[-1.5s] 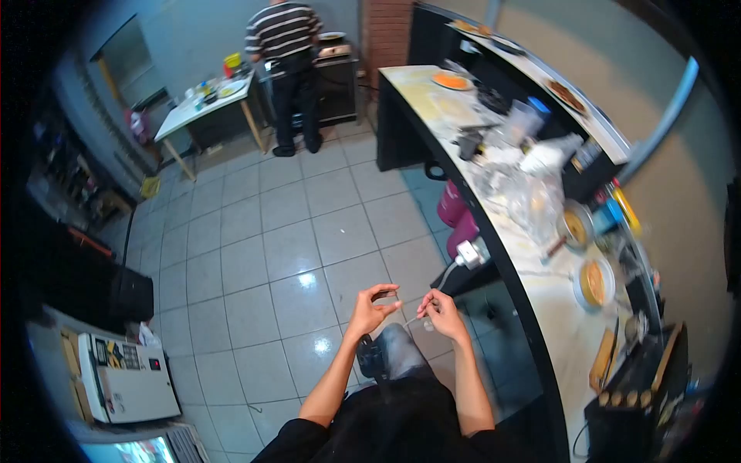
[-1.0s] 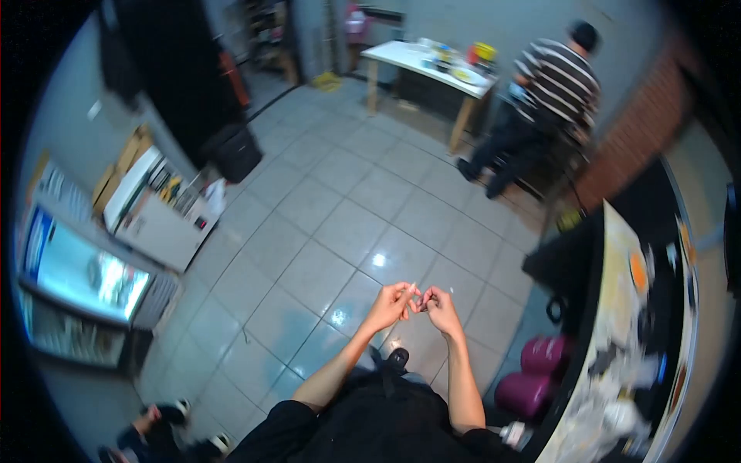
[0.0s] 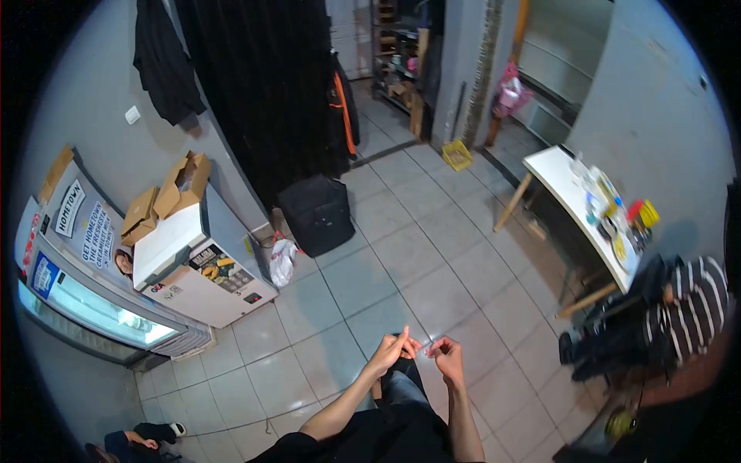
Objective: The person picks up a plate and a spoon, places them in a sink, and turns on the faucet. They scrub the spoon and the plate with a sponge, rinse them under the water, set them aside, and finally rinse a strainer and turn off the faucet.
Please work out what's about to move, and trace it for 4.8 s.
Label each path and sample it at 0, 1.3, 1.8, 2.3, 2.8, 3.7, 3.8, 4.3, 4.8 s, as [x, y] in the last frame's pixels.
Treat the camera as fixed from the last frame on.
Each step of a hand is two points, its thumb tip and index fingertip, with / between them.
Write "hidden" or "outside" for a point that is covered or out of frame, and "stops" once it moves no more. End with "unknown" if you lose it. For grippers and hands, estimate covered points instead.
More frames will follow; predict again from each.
left hand: [406, 325]/[412, 352] [473, 117]/[475, 124] [510, 100]/[510, 102] [553, 105]/[552, 107] [552, 87]/[553, 89] [514, 67]/[516, 68] [510, 64]/[512, 66] [504, 60]/[503, 60] [506, 66]/[506, 68]
right hand: [435, 346]/[432, 345] [487, 125]/[486, 125] [517, 101]/[516, 101] [559, 111]/[557, 110] [559, 94]/[558, 94] [529, 72]/[529, 73] [526, 70]/[526, 71] stops

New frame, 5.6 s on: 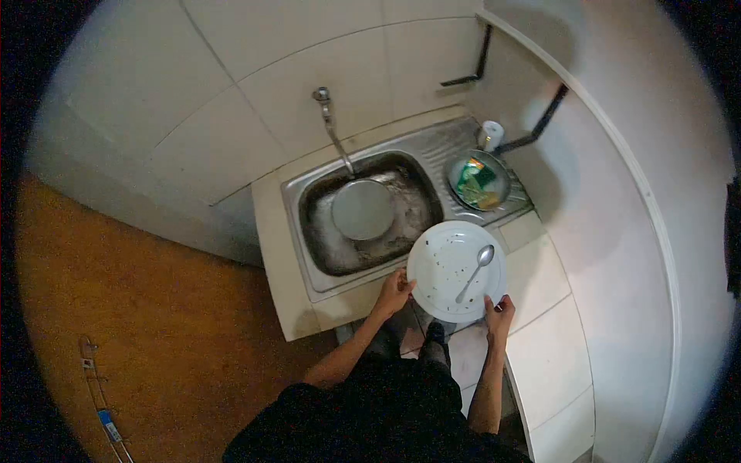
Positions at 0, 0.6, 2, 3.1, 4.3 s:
chrome faucet lever: [323, 96] [323, 96] [448, 109] [474, 88] [474, 88]
left hand: [414, 279]/[409, 273] [414, 300]/[405, 293] [422, 316]/[400, 304] [416, 311]/[398, 304] [483, 246]/[474, 239]
right hand: [489, 295]/[496, 303] [499, 291]/[512, 296] [484, 134]/[487, 121] [493, 164]/[490, 172] [506, 264]/[492, 262]

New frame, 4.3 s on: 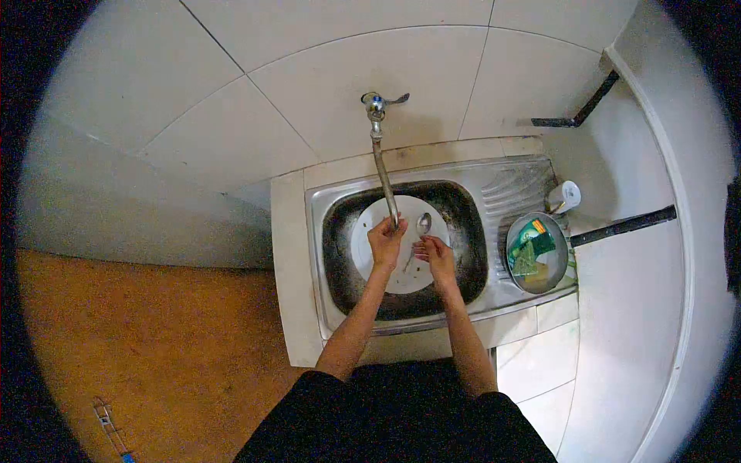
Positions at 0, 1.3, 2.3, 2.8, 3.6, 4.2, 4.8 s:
metal spoon: [420, 233] [420, 233] [420, 233] [419, 229] [415, 202] [406, 218] [404, 264]
worn green scouring sponge: [524, 262] [524, 262] [521, 255] [526, 256] [521, 252] [535, 261] [412, 244]
left hand: [406, 220]/[401, 214] [400, 225]/[396, 218] [408, 216]/[406, 222] [419, 241]/[414, 240] [411, 206]/[411, 200] [400, 222]/[403, 234] [403, 264]/[402, 277]
right hand: [427, 237]/[420, 235] [431, 243]/[427, 243] [518, 255]/[528, 240] [519, 259]/[531, 242] [518, 258]/[523, 244] [543, 257]/[544, 252] [411, 254]/[411, 245]

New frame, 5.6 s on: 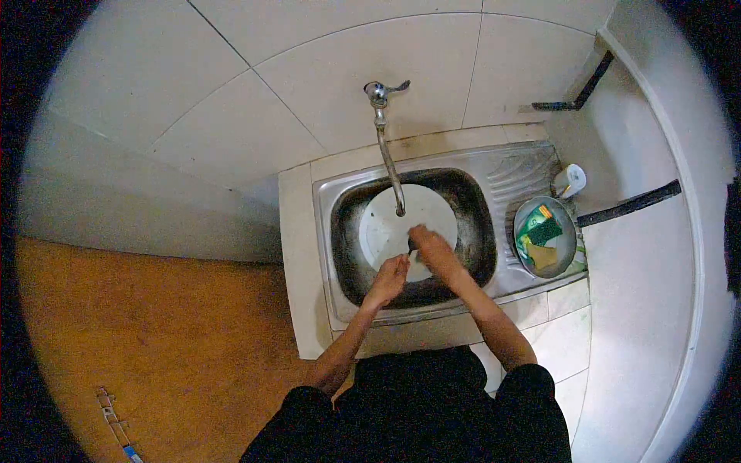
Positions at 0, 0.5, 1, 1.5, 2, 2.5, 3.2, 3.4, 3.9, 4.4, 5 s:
metal spoon: [409, 252] [412, 253] [415, 232] [408, 248] [402, 251] [409, 250] [431, 231] [422, 253] [419, 258] [424, 242] [415, 255]
worn green scouring sponge: [413, 240] [417, 232] [408, 239] [418, 233] [407, 241] [416, 235] [427, 252] [424, 233] [420, 235] [438, 245] hidden
left hand: [407, 253]/[405, 266] [405, 254]/[403, 266] [405, 253]/[404, 266] [405, 253]/[403, 260] [398, 251]/[397, 259] [405, 253]/[405, 267] [421, 248]/[421, 255] [418, 256]/[417, 261] [413, 260]/[411, 266] stops
right hand: [418, 244]/[411, 232] [420, 247]/[416, 233] [413, 251]/[409, 240] [422, 250]/[414, 239] [415, 237]/[410, 230] [421, 241]/[420, 233] [430, 238]/[433, 232] [424, 235]/[426, 232] [422, 243]/[425, 238] [442, 222]/[435, 229] [421, 228]/[426, 229]

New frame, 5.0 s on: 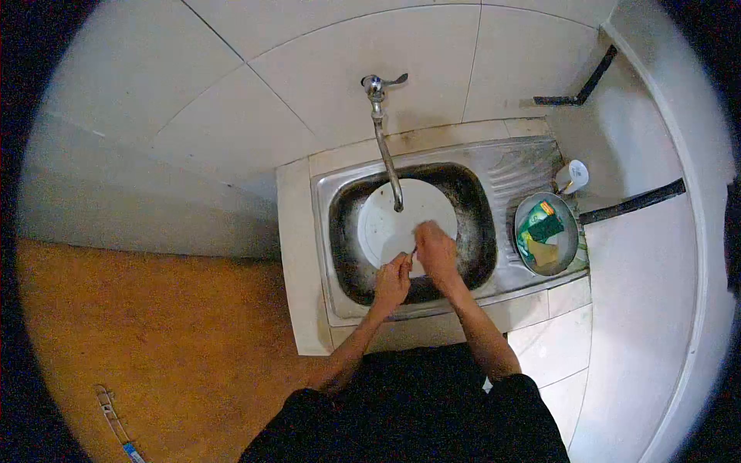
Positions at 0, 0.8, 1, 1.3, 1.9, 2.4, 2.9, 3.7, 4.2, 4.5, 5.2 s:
metal spoon: [413, 251] [411, 253] [410, 254] [409, 255] [419, 251] [409, 256] [413, 253] [413, 249] [413, 246] [407, 218] [418, 172]
worn green scouring sponge: hidden hidden hidden hidden [425, 234] [423, 233] [420, 232] [420, 232] [420, 231] [442, 234] [445, 249]
left hand: [406, 257]/[406, 262] [401, 261]/[401, 263] [402, 261]/[403, 263] [405, 257]/[404, 262] [410, 260]/[407, 266] [408, 259]/[406, 264] [407, 259]/[402, 264] [409, 265]/[407, 268] [401, 260]/[400, 263] [399, 232]/[398, 239] [417, 173]/[409, 183]
right hand: [419, 224]/[424, 225] [410, 233]/[415, 233] [412, 224]/[416, 223] [408, 227]/[414, 229] [428, 206]/[426, 222] [406, 234]/[415, 239] [414, 208]/[420, 226] [406, 240]/[419, 247] [429, 208]/[422, 215] [449, 212]/[443, 217] [454, 228]/[447, 231]

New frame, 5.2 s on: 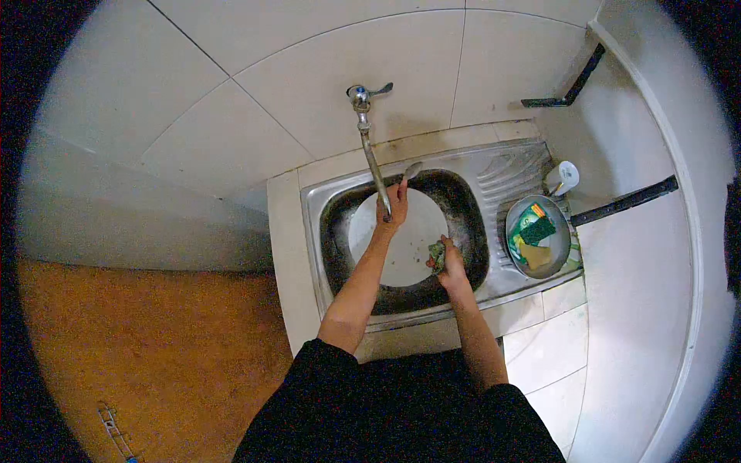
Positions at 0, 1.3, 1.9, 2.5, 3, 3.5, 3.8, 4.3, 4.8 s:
metal spoon: [408, 179] [356, 196] [355, 198] [356, 198] [360, 200] [399, 184] [399, 190] [398, 218] [393, 244]
worn green scouring sponge: [437, 256] [428, 255] [408, 238] [408, 238] [411, 246] [429, 256] [432, 255] [400, 235] [399, 227]
left hand: [407, 181]/[399, 191] [383, 213]/[369, 204] [389, 220]/[370, 208] [390, 220]/[371, 205] [391, 220]/[374, 210] [397, 189]/[402, 200] [395, 197]/[399, 212] [390, 238]/[396, 249] [388, 250]/[387, 261]
right hand: [445, 234]/[438, 238] [425, 244]/[425, 249] [395, 224]/[395, 222] [397, 223]/[396, 222] [402, 230]/[404, 237] [422, 239]/[421, 240] [429, 240]/[428, 245] [406, 231]/[412, 218] [402, 227]/[408, 223]

